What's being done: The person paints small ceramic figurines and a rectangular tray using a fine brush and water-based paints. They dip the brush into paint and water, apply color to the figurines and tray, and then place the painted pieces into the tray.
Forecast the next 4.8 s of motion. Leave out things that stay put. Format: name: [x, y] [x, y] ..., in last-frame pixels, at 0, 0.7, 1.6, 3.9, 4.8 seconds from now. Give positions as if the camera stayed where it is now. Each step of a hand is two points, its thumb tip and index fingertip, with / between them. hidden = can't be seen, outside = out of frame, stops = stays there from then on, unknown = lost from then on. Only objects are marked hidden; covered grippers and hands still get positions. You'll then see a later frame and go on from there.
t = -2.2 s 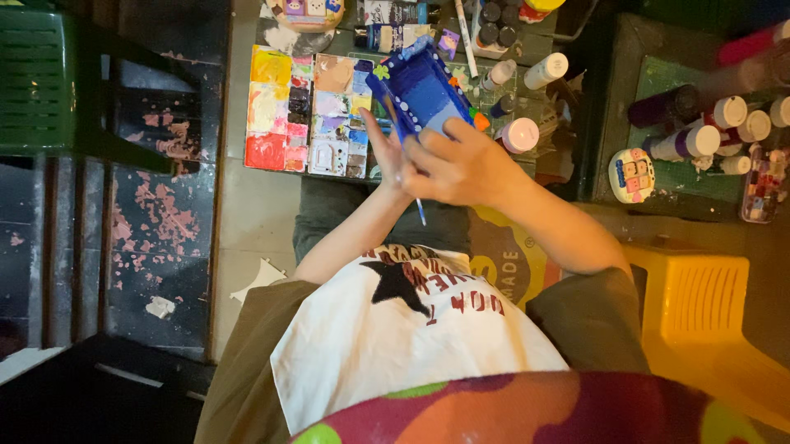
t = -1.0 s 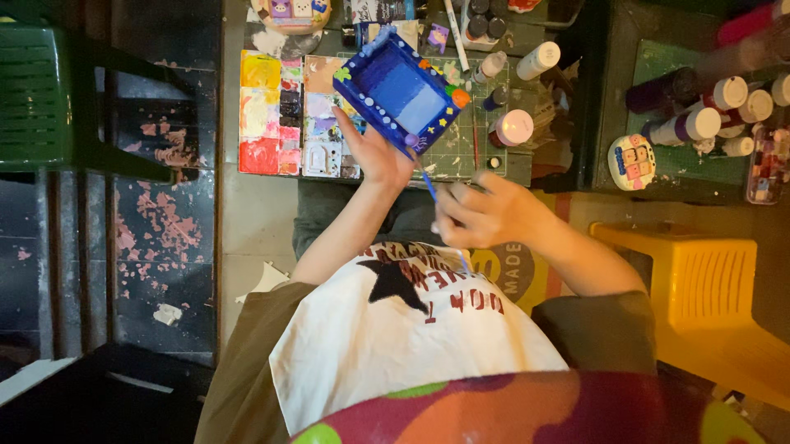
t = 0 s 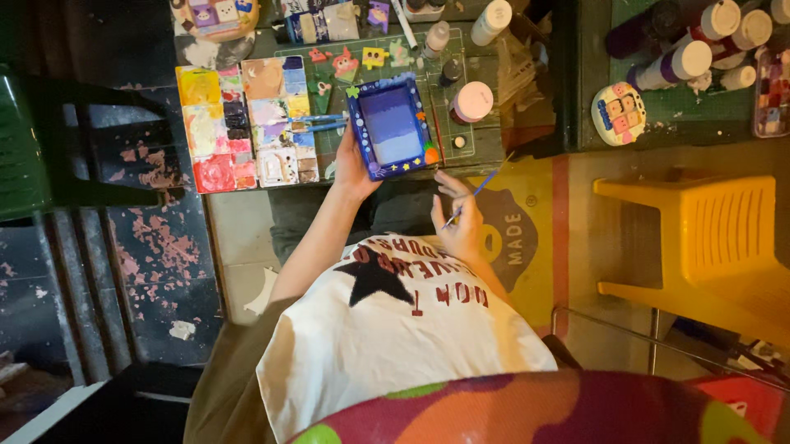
fine blue paintbrush: [479, 189] [506, 183] [506, 177] hidden hidden
left hand: [351, 118]/[383, 109] [341, 117]/[382, 113] [326, 141]/[355, 132] outside outside
right hand: [435, 195]/[455, 203] [462, 188]/[479, 200] [462, 182]/[480, 194] unknown

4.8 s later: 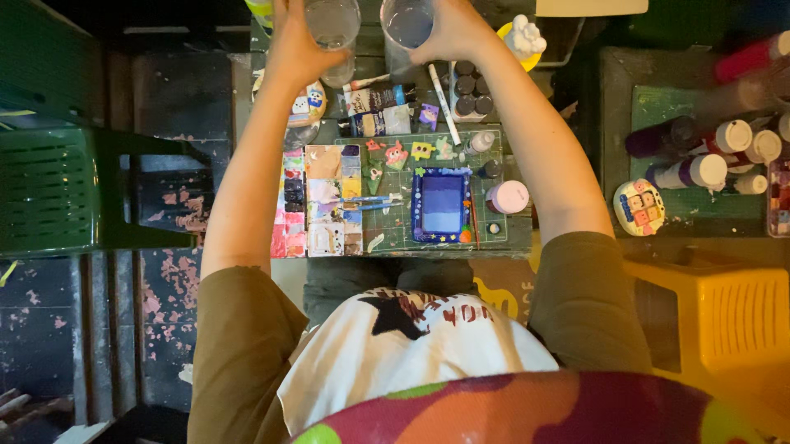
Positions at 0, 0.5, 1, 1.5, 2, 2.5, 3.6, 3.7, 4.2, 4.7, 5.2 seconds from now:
clear plastic cup: [332, 33] [329, 33] [336, 77] stops
plastic cup of bluish rinse water: [407, 33] [409, 42] [411, 51] [412, 78] stops
small white bottle with red label: [480, 142] [480, 142] [480, 142] [480, 142] [480, 142] [480, 142] [426, 217] [421, 221] [397, 240] [402, 246] [411, 253]
small black bottle cap: [494, 228] [494, 228] [494, 228] [494, 228] [494, 228] [514, 220] [464, 211] [456, 220] [435, 240] [432, 240] [439, 242]
left hand: [346, 50]/outside [347, 71]/outside [376, 125]/[342, 71] [377, 194]/[376, 177] [392, 235]/[392, 221] [439, 179]/[438, 153] [431, 233]/[432, 208] [423, 236]/[424, 216] [404, 237]/[410, 248] [405, 248]/[410, 249] [414, 257]/[418, 257]

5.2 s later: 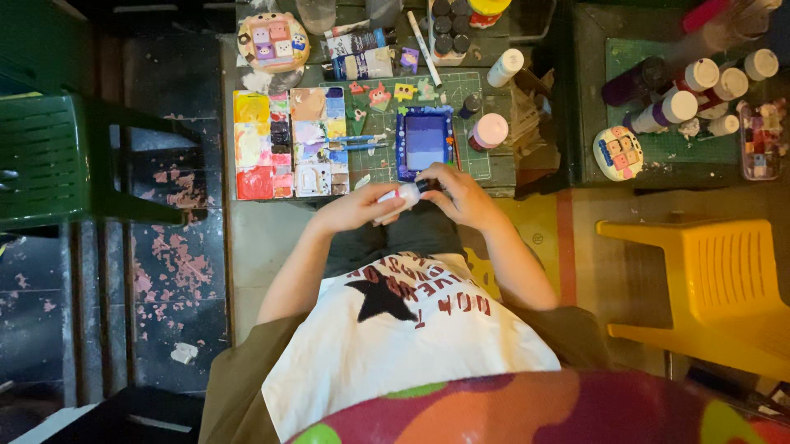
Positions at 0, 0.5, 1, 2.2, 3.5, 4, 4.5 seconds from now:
small white bottle with red label: [397, 201] [405, 217] [405, 220] [418, 201] hidden [495, 49] [495, 49]
left hand: [400, 203]/[404, 206] [407, 225]/[407, 227] [412, 234]/[407, 215] [423, 214]/[417, 185] [362, 184]/[357, 169] [362, 179]/[357, 164] [349, 144]/[342, 125]
right hand: [422, 196]/[423, 179] [420, 206]/[430, 202] [423, 191]/[428, 207] [430, 182]/[437, 188] unknown

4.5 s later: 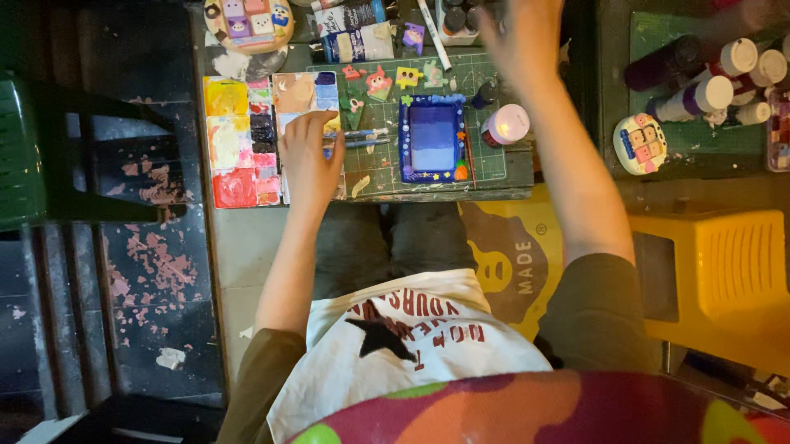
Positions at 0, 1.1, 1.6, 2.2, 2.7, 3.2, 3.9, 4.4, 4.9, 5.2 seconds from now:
yellow SpongeBob figurine: [407, 76] [437, 107] [422, 124] [420, 117] stops
purple figurine: [413, 37] [413, 37] [413, 37] [413, 37] [413, 37] [413, 37] [413, 37] [412, 37] [443, 83] [448, 120]
left hand: [341, 135]/[332, 113] [367, 155]/[363, 137] [374, 164]/[371, 146] [377, 164]/[375, 148] [383, 171]/[381, 156] [384, 167]/[382, 150] [374, 148]/[368, 131] [368, 144]/[363, 127] [373, 147]/[367, 130] [390, 147]/[385, 129]

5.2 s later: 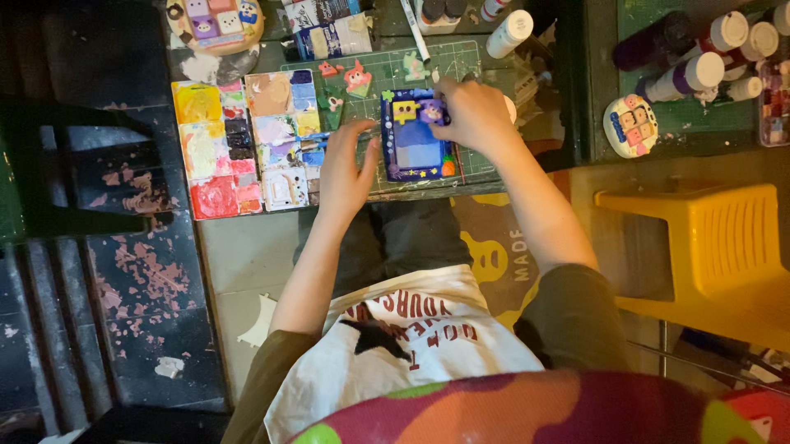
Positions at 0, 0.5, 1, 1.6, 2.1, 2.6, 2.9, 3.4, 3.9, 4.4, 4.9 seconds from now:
mint green figurine: [415, 67] [415, 67] [415, 67] [415, 67] [404, 56] [404, 59] [397, 62] [412, 157] [407, 176] [404, 181] [403, 183]
left hand: [374, 143]/[369, 124] [370, 146]/[363, 128] [370, 147]/[362, 129] [344, 147]/[336, 130] [341, 149]/[334, 130] [340, 147]/[333, 130] [345, 147]/[346, 130] [361, 160]/[378, 136] [367, 168]/[375, 144] [381, 170]/[377, 145] [380, 170]/[379, 148]
right hand: [436, 128]/[442, 94] [431, 128]/[435, 98] [427, 124]/[434, 100] [430, 81]/[425, 47] [407, 74]/[428, 44] [416, 78]/[425, 44] [410, 88]/[420, 47] [408, 176]/[433, 135] [404, 191]/[428, 155] [401, 193]/[426, 160] [398, 196]/[424, 164]

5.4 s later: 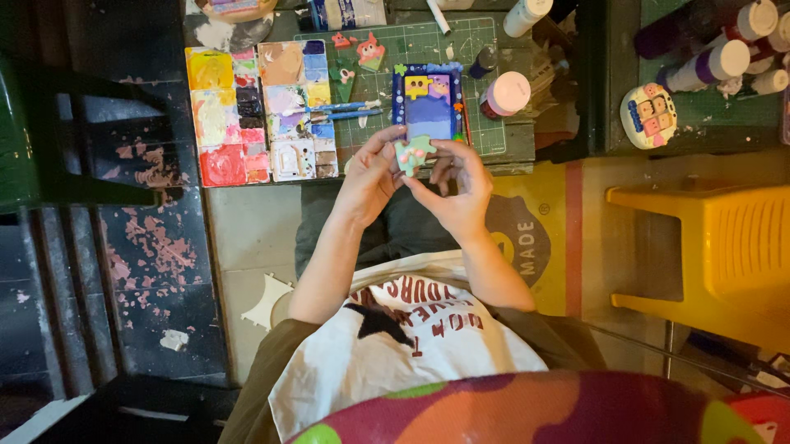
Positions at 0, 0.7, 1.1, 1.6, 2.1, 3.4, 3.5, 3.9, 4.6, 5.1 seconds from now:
mint green figurine: [413, 154] [418, 153] [444, 133] [428, 121] [422, 109] [421, 110] [421, 110] [419, 109] [419, 109] hidden
pink Patrick figurine: [370, 52] [370, 52] [370, 52] [370, 52] [370, 52] [370, 52] [370, 52] [370, 52] [377, 51] [424, 114]
left hand: [388, 146]/[402, 131] [400, 152]/[401, 126] [346, 147]/[348, 126] [362, 153]/[370, 140] [362, 153]/[371, 141] [384, 160]/[389, 145] [385, 161]/[390, 146] [372, 151]/[369, 130] [336, 132]/[327, 112] [348, 142]/[341, 123]
right hand: [408, 178]/[436, 142] [417, 177]/[438, 141] [438, 154]/[460, 122] [424, 139]/[445, 114] [416, 128]/[437, 104] [415, 128]/[434, 109] [415, 127]/[435, 109] [413, 102]/[429, 77] [395, 77]/[396, 47] [443, 139]/[452, 111]

